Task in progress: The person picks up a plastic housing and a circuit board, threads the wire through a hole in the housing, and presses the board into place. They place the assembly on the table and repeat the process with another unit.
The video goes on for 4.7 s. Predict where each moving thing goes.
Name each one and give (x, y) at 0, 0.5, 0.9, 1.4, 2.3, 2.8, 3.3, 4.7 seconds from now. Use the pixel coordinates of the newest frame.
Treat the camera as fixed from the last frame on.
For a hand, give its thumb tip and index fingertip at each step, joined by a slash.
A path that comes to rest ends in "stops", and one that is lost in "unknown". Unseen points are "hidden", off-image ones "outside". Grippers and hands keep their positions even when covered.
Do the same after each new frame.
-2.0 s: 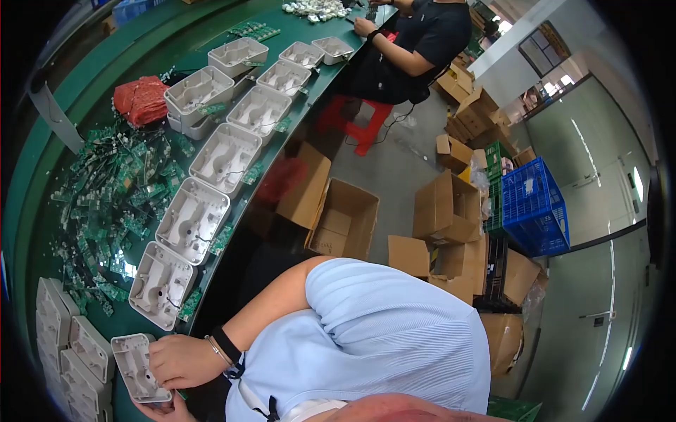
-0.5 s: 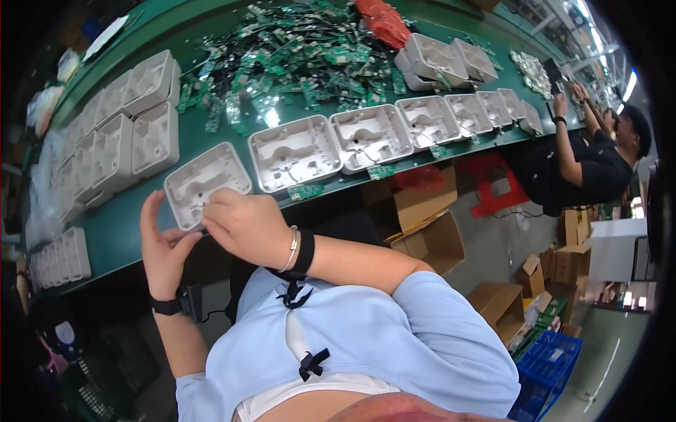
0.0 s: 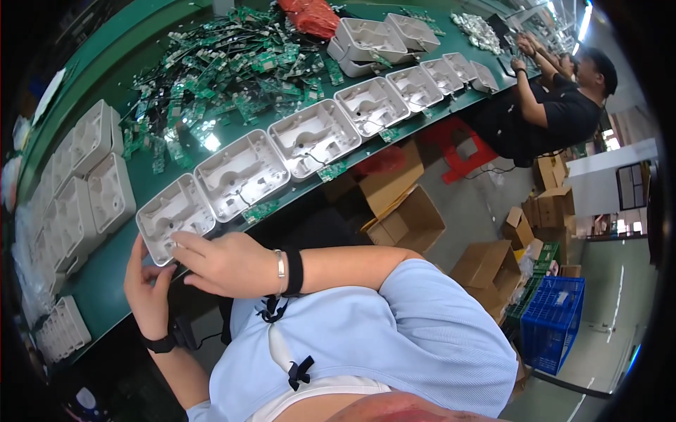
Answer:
white plastic housing with wired board: (175, 218) (183, 220) (192, 216) (210, 205) (203, 217) (201, 221) (220, 201) (300, 144)
left hand: (168, 271)/(140, 234) (171, 275)/(149, 235) (175, 270)/(157, 231) (188, 267)/(173, 227) (183, 271)/(165, 239) (181, 271)/(163, 242) (198, 267)/(180, 227) (280, 207)/(270, 170)
right hand: (194, 276)/(185, 261) (334, 140)/(350, 116) (356, 128)/(362, 119) (394, 107)/(397, 100) (493, 86)/(487, 95) (493, 81)/(489, 86) (468, 104)/(468, 96) (474, 86)/(479, 80)

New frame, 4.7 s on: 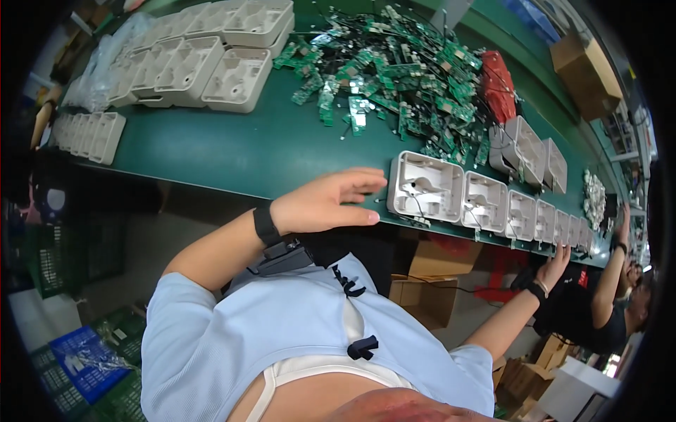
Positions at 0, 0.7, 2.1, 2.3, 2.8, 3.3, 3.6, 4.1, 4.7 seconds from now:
white plastic housing: (237, 78) (247, 78) (273, 158) (272, 159) (263, 161) (264, 163) (265, 164) (264, 163) (259, 159)
green circuit board with wire: hidden hidden hidden hidden (349, 121) (329, 159) (320, 161) (307, 160) (305, 173)
left hand: (375, 220)/(385, 183) (251, 111)/(241, 107) (267, 202)/(228, 138) (267, 202)/(224, 136) (259, 202)/(219, 144) (265, 203)/(224, 145) (268, 205)/(223, 147) (259, 206)/(220, 144) (258, 208)/(217, 141)
right hand: (559, 243)/(566, 241) (536, 238)/(544, 211) (453, 29)/(441, 36) (441, 51)/(421, 50) (327, 143)/(318, 133) (273, 183)/(270, 175) (269, 188)/(263, 181) (284, 207)/(285, 192) (311, 184)/(312, 179)

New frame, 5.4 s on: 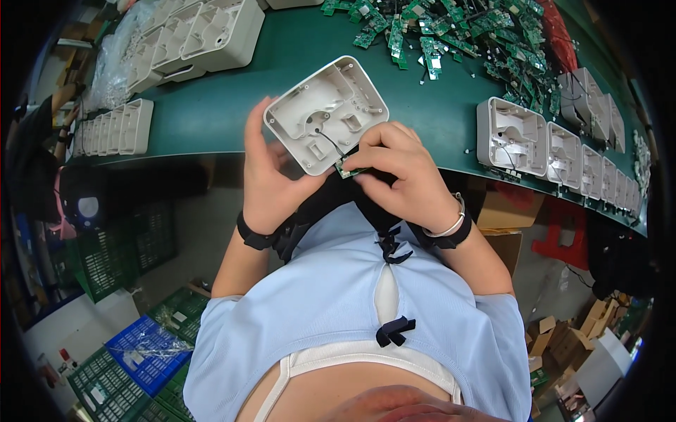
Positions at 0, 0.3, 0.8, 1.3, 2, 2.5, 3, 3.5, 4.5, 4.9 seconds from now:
white plastic housing: (326, 115) (324, 113) (358, 124) (427, 114) (446, 109) (439, 109) stops
green circuit board with wire: (352, 169) (344, 162) (358, 179) (407, 160) (428, 154) (439, 155) stops
white plastic housing: (222, 33) (222, 33) (222, 33) (222, 33) (228, 24) (318, 100) (340, 131) (340, 129) (342, 139) (335, 138)
green circuit board with wire: hidden hidden hidden hidden hidden hidden hidden (516, 55) (387, 129) (367, 102)
white plastic housing: hidden hidden hidden (180, 31) (180, 31) (254, 52) (281, 89) stops
left hand: (333, 167)/(272, 96) (331, 165)/(267, 96) (345, 182)/(311, 88) (238, 54)/(182, 23) (235, 48)/(195, 39) (306, 164)/(268, 119) (338, 187)/(307, 147) (340, 184)/(313, 143) (347, 195)/(299, 130) (337, 195)/(293, 126)
right hand: (365, 174)/(352, 164) (352, 169)/(349, 153) (376, 175)/(361, 163) (423, 163)/(412, 151) (445, 159)/(437, 143) (541, 67)/(545, 54) (567, 24)/(553, 10) (440, 106)/(435, 84) (351, 170)/(349, 164) (368, 159)/(363, 145)

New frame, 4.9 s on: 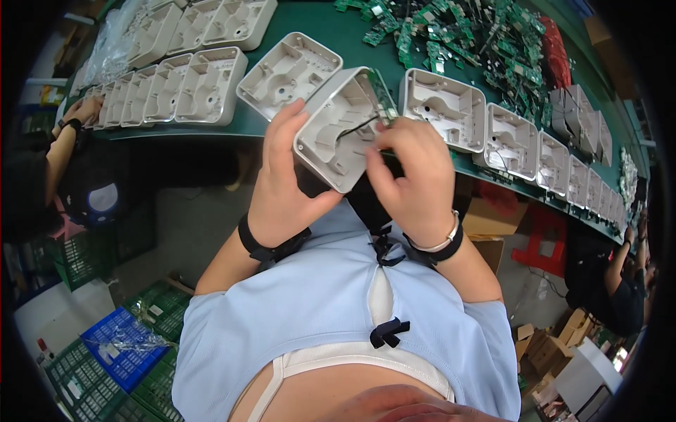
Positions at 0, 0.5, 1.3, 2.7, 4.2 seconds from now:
white plastic housing: (343, 129) (344, 132) (334, 129) (348, 128) (330, 62)
green circuit board with wire: (380, 97) (385, 128) (355, 184) (334, 181) (357, 129)
left hand: (338, 186)/(306, 110) (338, 190)/(314, 112) (329, 195)/(296, 106) (275, 134)/(260, 63) (271, 140)/(226, 48)
right hand: (374, 152)/(373, 137) (399, 152)/(392, 135) (351, 201)/(360, 187) (347, 185)/(341, 172) (401, 141)/(398, 121)

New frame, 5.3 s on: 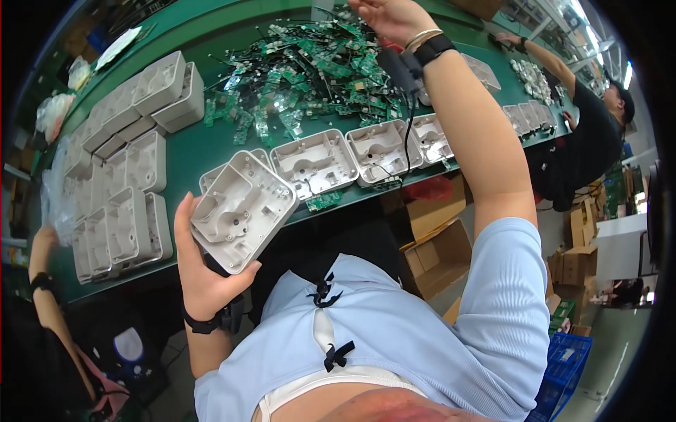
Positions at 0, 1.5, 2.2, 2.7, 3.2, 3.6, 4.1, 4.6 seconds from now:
white plastic housing: (243, 211) (251, 200) (234, 202) (235, 204) (247, 199) (289, 182) (418, 125) (522, 78)
green circuit board with wire: hidden (349, 244) (283, 237) (280, 229) hidden hidden hidden hidden
left hand: (251, 266)/(189, 192) (265, 247)/(200, 196) (260, 251)/(182, 200) (261, 252)/(176, 200) (264, 250)/(191, 193) (299, 240)/(240, 158) (330, 212)/(284, 113) (199, 214)/(168, 175)
right hand: outside (269, 225)/(264, 220) (284, 238)/(272, 222) (293, 250)/(280, 243) (282, 245)/(277, 227) (336, 231)/(325, 218) (460, 160)/(454, 154) (528, 92)/(527, 90)

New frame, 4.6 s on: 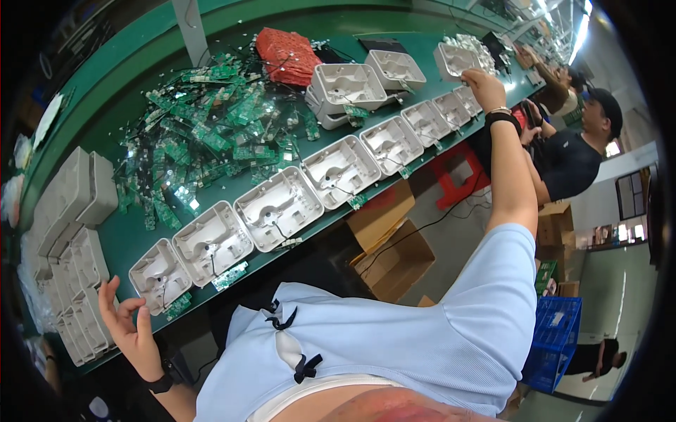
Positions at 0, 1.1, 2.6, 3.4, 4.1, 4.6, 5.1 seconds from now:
white plastic housing: (92, 324) (92, 324) (134, 265) (170, 286) (176, 287) (167, 280) (168, 282)
left hand: (138, 307)/(104, 281) (119, 335)/(102, 336) (151, 307)/(144, 307) (191, 325)/(183, 323) (208, 334)/(136, 282) (202, 318)/(127, 291) (204, 317)/(132, 289)
right hand: (464, 76)/(463, 73) (463, 71)/(460, 63) (181, 52)/(183, 44) (191, 222)/(185, 217) (235, 204)/(224, 200) (195, 292)/(189, 291) (197, 299)/(188, 302)

